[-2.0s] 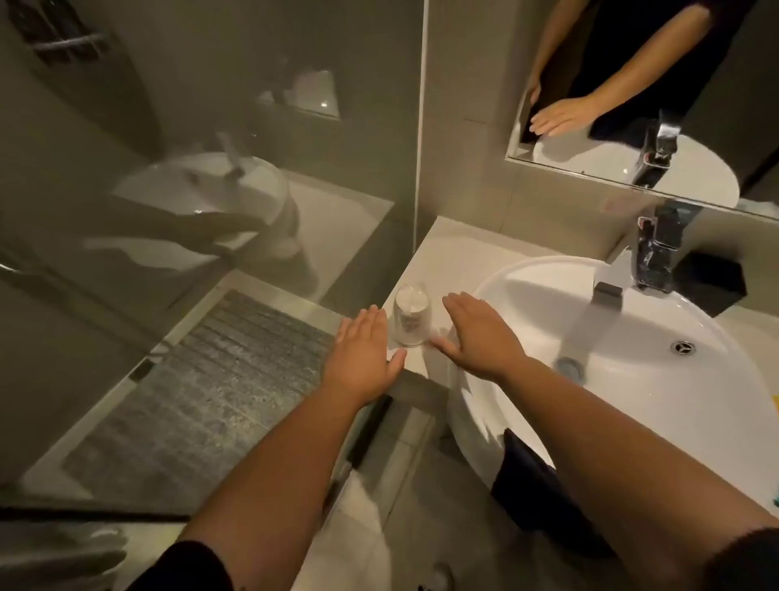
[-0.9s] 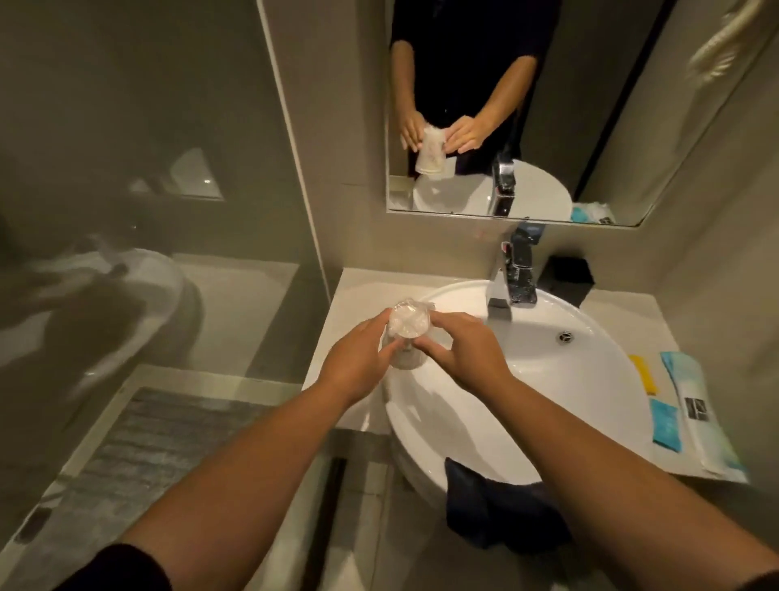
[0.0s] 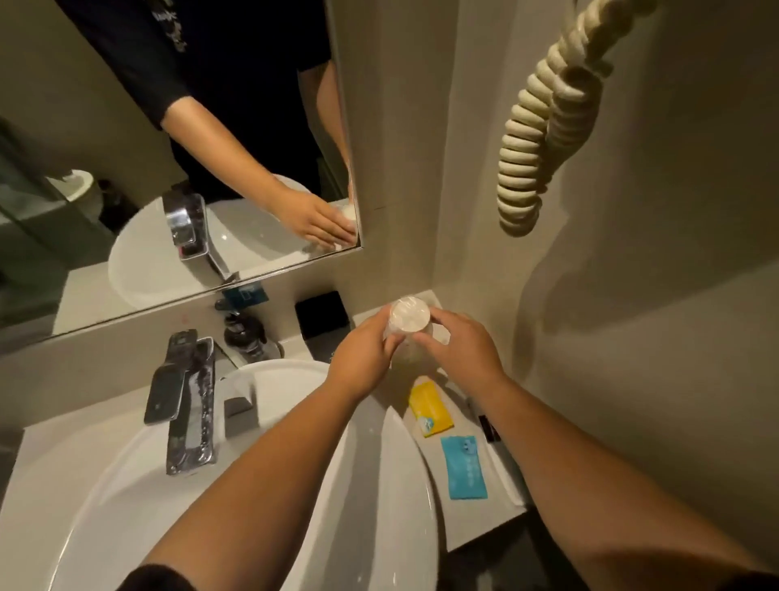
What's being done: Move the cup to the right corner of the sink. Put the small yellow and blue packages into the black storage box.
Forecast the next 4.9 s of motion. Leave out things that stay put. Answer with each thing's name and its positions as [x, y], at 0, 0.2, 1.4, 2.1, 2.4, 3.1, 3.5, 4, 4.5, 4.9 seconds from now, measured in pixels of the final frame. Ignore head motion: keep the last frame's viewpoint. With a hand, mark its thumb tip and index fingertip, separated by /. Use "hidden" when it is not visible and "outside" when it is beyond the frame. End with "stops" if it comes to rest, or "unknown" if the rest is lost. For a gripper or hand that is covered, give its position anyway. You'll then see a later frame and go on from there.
plastic-wrapped white cup: [409, 319] [409, 317] [403, 303] stops
small yellow packet: [430, 408] [430, 408] [435, 411] [432, 395] [384, 378] hidden hidden hidden hidden [316, 314]
small blue packet: [464, 467] [464, 467] [457, 460] [450, 409] [409, 384] [335, 339] [313, 305] [318, 316] [324, 324] [324, 328]
left hand: [402, 329]/[400, 303] [400, 322]/[402, 299] [416, 386]/[411, 381] [424, 378]/[422, 377] [372, 360]/[381, 365] [315, 321]/[323, 316] [295, 289]/[296, 286] [298, 300]/[302, 299] [306, 313]/[303, 313] [296, 308]/[286, 309]
right hand: [410, 333]/[419, 311] [409, 324]/[415, 305] [451, 470]/[477, 464] [457, 408]/[461, 406] [416, 385]/[418, 381] [340, 318]/[333, 315] [318, 284]/[318, 285] [321, 296]/[326, 299] [326, 304]/[331, 301] [330, 302]/[342, 302]

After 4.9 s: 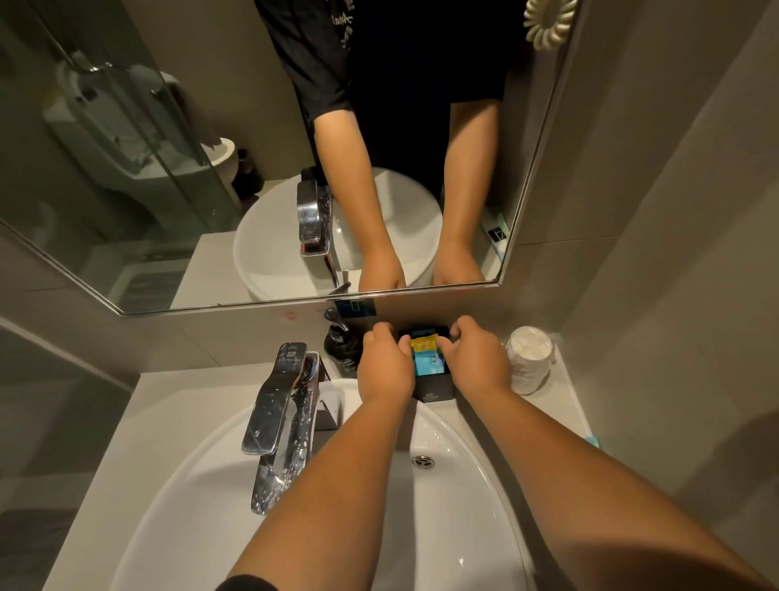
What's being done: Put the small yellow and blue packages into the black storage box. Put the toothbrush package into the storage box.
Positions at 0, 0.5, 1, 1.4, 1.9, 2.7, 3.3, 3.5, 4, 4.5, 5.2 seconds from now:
long white package with black label: [602, 468] [602, 468] [605, 491] [569, 478] [433, 308] [411, 341] stops
long teal toothbrush package: [589, 460] [589, 460] [589, 460] [589, 460] [589, 460] [589, 460] [589, 460] [596, 562] [454, 320] [426, 316] [430, 328]
left hand: [403, 331]/[390, 328] [423, 418]/[395, 377] [423, 422]/[395, 381] [416, 421]/[393, 380] [418, 319]/[421, 314] [409, 366]/[389, 348] [419, 434]/[389, 387] [417, 434]/[391, 389] [432, 299]/[439, 293] [412, 304]/[420, 305] [417, 330]/[416, 322]
right hand: [440, 333]/[455, 338] [581, 493]/[588, 495] [598, 543]/[596, 494] [563, 452]/[581, 417] [426, 301]/[429, 307] [472, 330]/[473, 313] [595, 574]/[594, 558] [584, 529]/[603, 520] [454, 312]/[449, 317] [434, 313]/[425, 316] [441, 337]/[441, 333]

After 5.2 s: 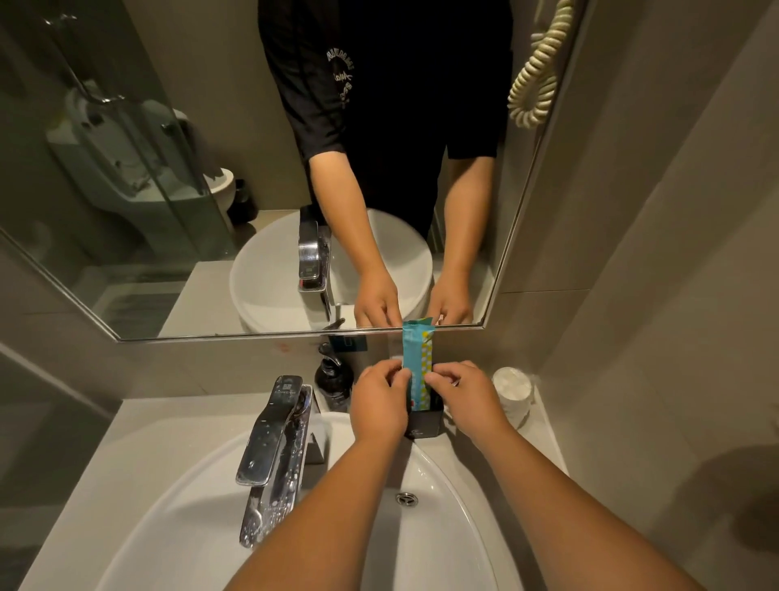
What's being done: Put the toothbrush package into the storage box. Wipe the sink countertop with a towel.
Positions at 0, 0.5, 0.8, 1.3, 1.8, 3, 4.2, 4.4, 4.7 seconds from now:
dark navy towel: hidden hidden outside outside outside outside [187, 394] [150, 479] outside
left hand: [405, 366]/[405, 358] [396, 515]/[383, 467] outside outside outside outside [129, 429]/[144, 415] [85, 530]/[107, 506] outside
right hand: [428, 374]/[427, 370] [421, 493]/[436, 442] outside/[392, 563] outside outside outside [224, 523]/[230, 469] [233, 532]/[232, 471] [215, 527]/[213, 470]

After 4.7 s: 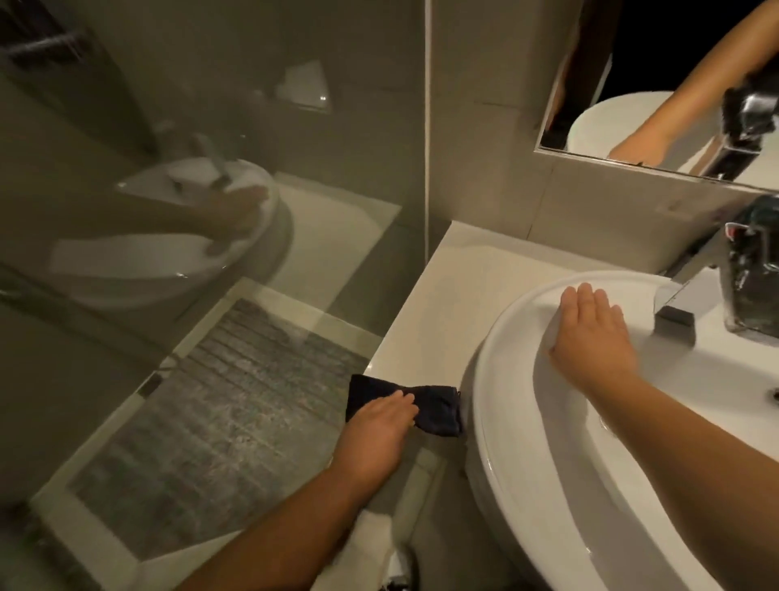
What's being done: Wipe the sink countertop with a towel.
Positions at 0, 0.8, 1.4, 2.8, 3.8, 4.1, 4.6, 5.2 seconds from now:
dark navy towel: [405, 405] [464, 199] [511, 263] [411, 389] [474, 315] [435, 368] [435, 508] [614, 521]
left hand: [400, 429]/[414, 415] [458, 210]/[464, 202] [509, 265]/[529, 253] [399, 365]/[411, 349] [473, 315]/[501, 303] [436, 375]/[465, 354] [419, 492]/[447, 482] outside
right hand: [568, 332]/[575, 288] [561, 326]/[577, 288] [551, 338]/[573, 295] [566, 337]/[576, 288] [559, 340]/[574, 300] [560, 334]/[575, 287] [539, 415]/[537, 415] [662, 568]/[638, 523]

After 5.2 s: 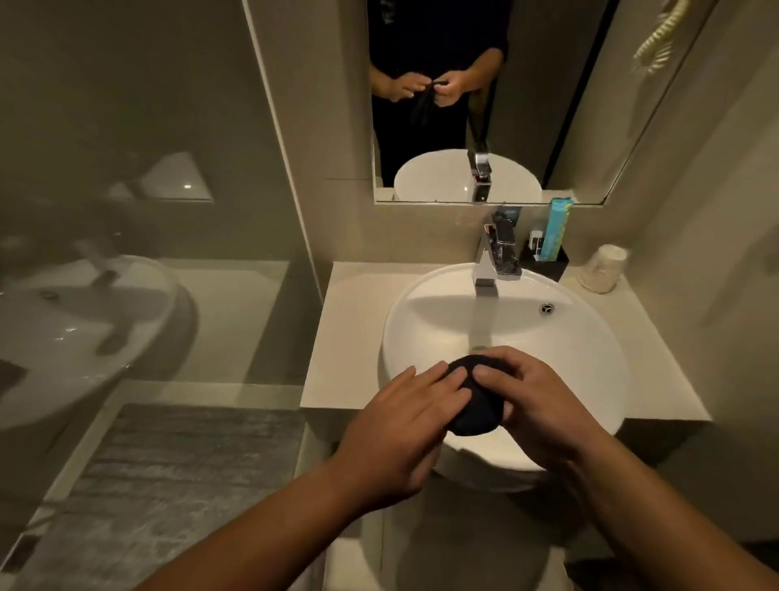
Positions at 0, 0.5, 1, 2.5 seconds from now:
dark navy towel: [476, 394] [603, 458] outside [533, 470]
left hand: [438, 435]/[468, 389] [539, 418]/[555, 405] [589, 532]/[587, 522] [516, 488]/[507, 437]
right hand: [473, 372]/[462, 362] [663, 450]/[654, 434] [706, 563]/[705, 553] [553, 474]/[549, 443]

